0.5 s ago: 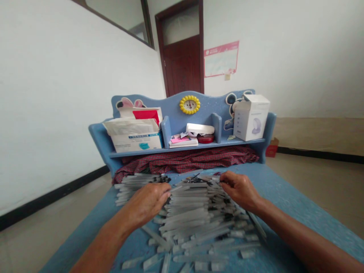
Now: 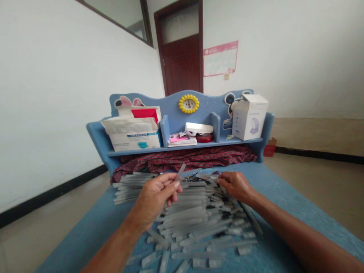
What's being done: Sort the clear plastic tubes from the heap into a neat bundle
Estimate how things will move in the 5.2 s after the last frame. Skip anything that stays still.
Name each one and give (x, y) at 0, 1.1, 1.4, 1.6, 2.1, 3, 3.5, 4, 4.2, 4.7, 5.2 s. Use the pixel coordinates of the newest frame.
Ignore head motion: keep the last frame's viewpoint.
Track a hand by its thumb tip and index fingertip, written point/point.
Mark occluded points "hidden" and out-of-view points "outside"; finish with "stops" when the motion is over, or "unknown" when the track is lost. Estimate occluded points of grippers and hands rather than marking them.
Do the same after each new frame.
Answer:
clear plastic pen tube: (175, 179) (177, 144) (161, 131) (181, 142) (191, 188) hidden hidden hidden hidden hidden hidden
clear plastic pen tube: hidden hidden hidden hidden hidden hidden (171, 184) (201, 195) stops
left hand: (181, 184)/(182, 180) (181, 135)/(183, 138) (173, 116)/(170, 124) (181, 146)/(180, 148) (191, 196)/(194, 191) (143, 203)/(144, 208) (172, 187)/(175, 191) (196, 206)/(200, 202) (197, 207)/(200, 204) (197, 207)/(200, 203) (196, 204)/(200, 201)
right hand: (219, 180)/(219, 185) (187, 166)/(189, 177) unknown

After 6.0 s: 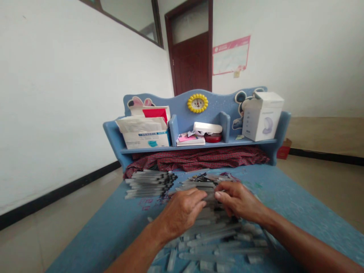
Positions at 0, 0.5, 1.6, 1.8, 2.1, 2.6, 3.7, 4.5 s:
clear plastic pen tube: (209, 196) (206, 196) (208, 201) (194, 187) (180, 177) (183, 189) (151, 136) (203, 187)
left hand: (203, 203)/(207, 201) (204, 202)/(206, 203) (203, 206)/(207, 204) (192, 191)/(195, 190) (184, 179)/(186, 178) (183, 175)/(182, 172) (158, 121)/(164, 126) (202, 197)/(204, 201)
right hand: (214, 196)/(216, 199) (222, 192)/(225, 191) (218, 196)/(222, 202) (232, 174)/(238, 181) (233, 170)/(237, 177) (227, 180)/(232, 189) (203, 194)/(214, 211) (220, 174)/(226, 181)

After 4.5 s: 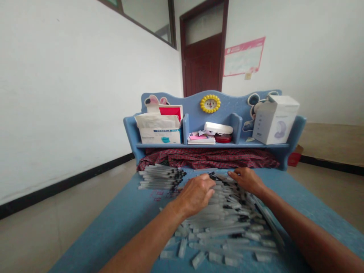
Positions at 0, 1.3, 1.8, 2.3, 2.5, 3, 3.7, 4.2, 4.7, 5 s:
left hand: (212, 192)/(214, 196) (165, 186)/(165, 184) (168, 191)/(167, 186) (174, 186)/(173, 181) (170, 183)/(168, 184) (207, 189)/(211, 185) (210, 191)/(210, 192) stops
right hand: (229, 173)/(234, 181) (222, 195)/(227, 203) (223, 194)/(227, 201) (223, 194)/(228, 202) (223, 192)/(228, 201) (224, 181)/(231, 196) (221, 189)/(225, 189) (221, 185)/(228, 193) (220, 187)/(223, 188) (220, 186)/(222, 188)

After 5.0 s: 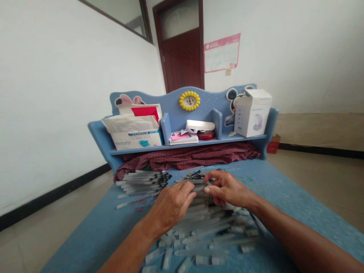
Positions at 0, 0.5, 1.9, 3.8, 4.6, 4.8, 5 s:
clear plastic pen tube: (198, 188) (199, 187) (175, 174) (140, 144) (199, 181) (196, 184) hidden
left hand: (193, 194)/(193, 195) (195, 196)/(193, 197) (180, 175)/(180, 176) (141, 125)/(142, 132) (200, 194)/(202, 192) (198, 194)/(197, 193) (171, 184)/(173, 185)
right hand: (203, 189)/(206, 189) (204, 189)/(209, 194) (218, 174)/(219, 174) (180, 235)/(199, 259) (207, 175)/(210, 178) (206, 175)/(210, 180) (210, 173)/(215, 180)

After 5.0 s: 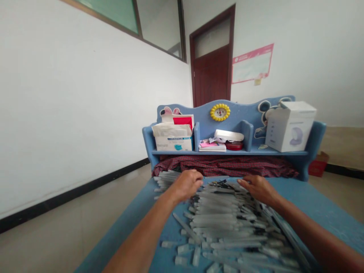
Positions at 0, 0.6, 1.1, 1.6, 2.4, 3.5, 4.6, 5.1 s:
clear plastic pen tube: hidden hidden (200, 184) (222, 193) (222, 192) (225, 197) (225, 195) (206, 186)
left hand: (201, 183)/(202, 186) (183, 196)/(181, 192) (195, 190)/(197, 192) (217, 197)/(219, 198) (218, 197)/(220, 199) (220, 200)/(222, 203) (220, 198)/(220, 209) (204, 190)/(204, 195)
right hand: (238, 180)/(243, 190) (242, 181)/(250, 192) (235, 184)/(244, 196) (230, 188)/(237, 201) (229, 188)/(234, 197) (230, 196)/(235, 198) (234, 194)/(236, 192) (246, 178)/(250, 182)

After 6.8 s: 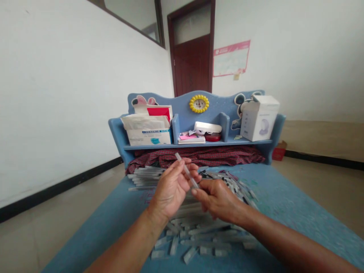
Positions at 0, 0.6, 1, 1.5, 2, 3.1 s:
clear plastic pen tube: (187, 172) (151, 145) (202, 177) (191, 183) hidden hidden
clear plastic pen tube: hidden hidden hidden hidden (154, 178) (202, 179)
left hand: (185, 163)/(189, 162) (149, 123)/(153, 129) (204, 186)/(205, 188) (189, 189)/(188, 187) (148, 185)/(154, 184) (195, 185)/(200, 182)
right hand: (192, 194)/(201, 204) (183, 244)/(202, 246) (220, 171)/(225, 176) (221, 171)/(226, 179) (222, 172)/(226, 180) (210, 175)/(217, 188)

